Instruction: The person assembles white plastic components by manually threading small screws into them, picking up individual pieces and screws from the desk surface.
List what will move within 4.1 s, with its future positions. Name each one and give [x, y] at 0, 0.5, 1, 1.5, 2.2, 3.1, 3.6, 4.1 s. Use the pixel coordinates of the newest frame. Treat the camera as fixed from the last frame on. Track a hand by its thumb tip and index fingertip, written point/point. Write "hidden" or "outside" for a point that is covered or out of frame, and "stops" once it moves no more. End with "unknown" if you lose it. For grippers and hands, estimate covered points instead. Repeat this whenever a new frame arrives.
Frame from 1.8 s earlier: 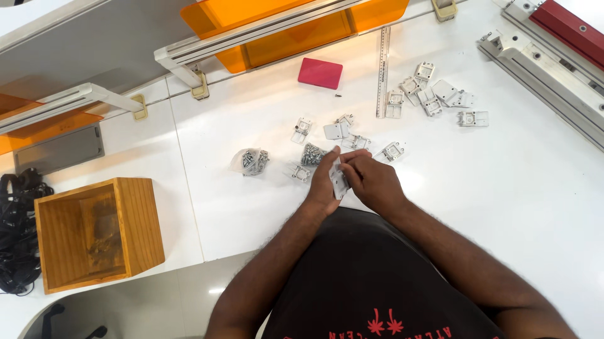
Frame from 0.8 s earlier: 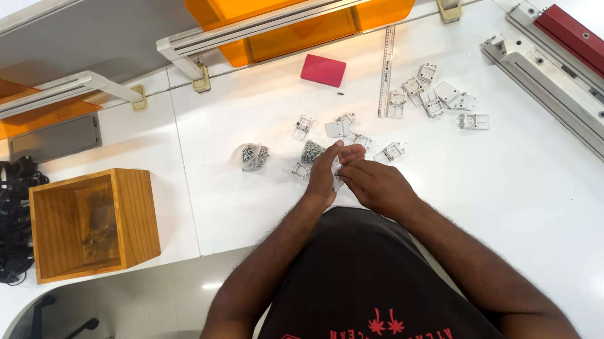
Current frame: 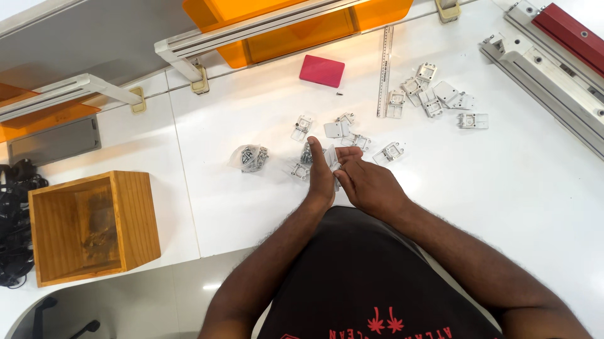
white plastic component: [333, 166] [335, 168] [339, 174] [331, 159] [327, 174] [335, 150] [327, 153] [320, 155]
left hand: [307, 142]/[356, 151] [308, 136]/[361, 152] [328, 137]/[358, 152] [347, 155]/[345, 146] [323, 140]/[349, 155] [325, 121]/[343, 138] [323, 140]/[326, 152] [312, 133]/[315, 136]
right hand: [337, 175]/[348, 178] [345, 182]/[346, 167] [346, 182]/[351, 174] [344, 162]/[346, 184] [333, 186]/[333, 173] [333, 155]/[337, 153] [325, 158]/[326, 155] [320, 164]/[327, 160]

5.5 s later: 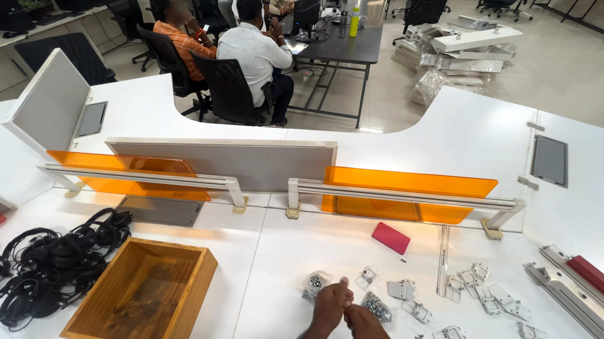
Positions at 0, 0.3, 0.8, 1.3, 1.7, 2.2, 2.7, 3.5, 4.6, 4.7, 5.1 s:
left hand: [345, 280]/[349, 300] [336, 285]/[346, 301] [337, 283]/[342, 298] [341, 286]/[353, 307] [345, 281]/[357, 296] [343, 286]/[351, 293] [339, 286]/[347, 304] [328, 287]/[341, 310] [344, 304]/[342, 299] [338, 303]/[341, 316] [332, 298]/[335, 314]
right hand: [345, 301]/[344, 307] [337, 321]/[347, 320] [339, 303]/[332, 315] [348, 326]/[352, 318] [351, 312]/[348, 317] [345, 308]/[346, 326] [341, 315]/[348, 319] [335, 323]/[339, 321] [346, 306]/[351, 323] [344, 318]/[346, 322] [336, 309]/[339, 317]

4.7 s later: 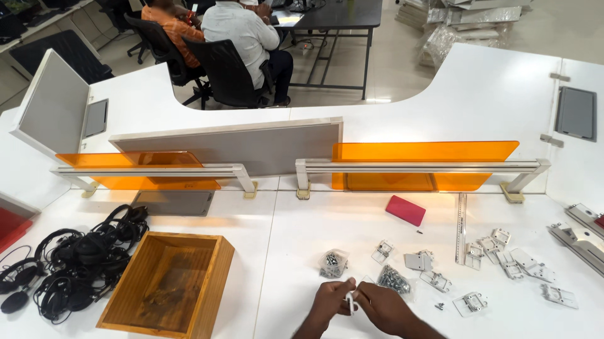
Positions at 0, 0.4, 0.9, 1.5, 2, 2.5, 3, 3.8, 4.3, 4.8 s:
white plastic component: [350, 302] [345, 299] [319, 256] [322, 270] [326, 292] [325, 287] [309, 311] [304, 307] [349, 265] [404, 279]
left hand: [351, 280]/[355, 292] [344, 276]/[349, 291] [324, 252]/[322, 248] [319, 250]/[326, 262] [324, 267]/[333, 286] [327, 284]/[327, 284] [297, 299]/[314, 299] [288, 293]/[311, 294] [338, 255]/[356, 254] [394, 264]/[411, 268]
right hand: [358, 295]/[360, 299] [350, 286]/[352, 294] [332, 256]/[336, 271] [324, 259]/[329, 272] [328, 287]/[333, 284] [337, 297]/[340, 310] [341, 267]/[342, 266] [338, 262]/[340, 259] [377, 249]/[372, 247] [424, 286]/[422, 278]

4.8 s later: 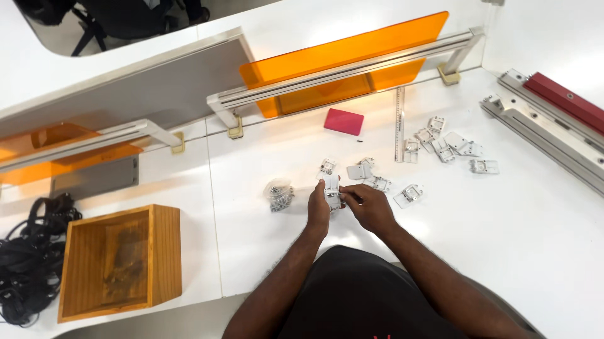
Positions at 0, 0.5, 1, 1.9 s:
white plastic component: [331, 192] [342, 191] stops
small metal screw: [339, 193] [347, 194] [353, 190] [352, 194]
left hand: [319, 182]/[338, 179] [335, 182]/[347, 189] [332, 179]/[348, 182] [337, 181]/[353, 188]
right hand: [343, 197]/[342, 189] [353, 197]/[352, 191] [359, 193]/[356, 185] [357, 197]/[358, 195]

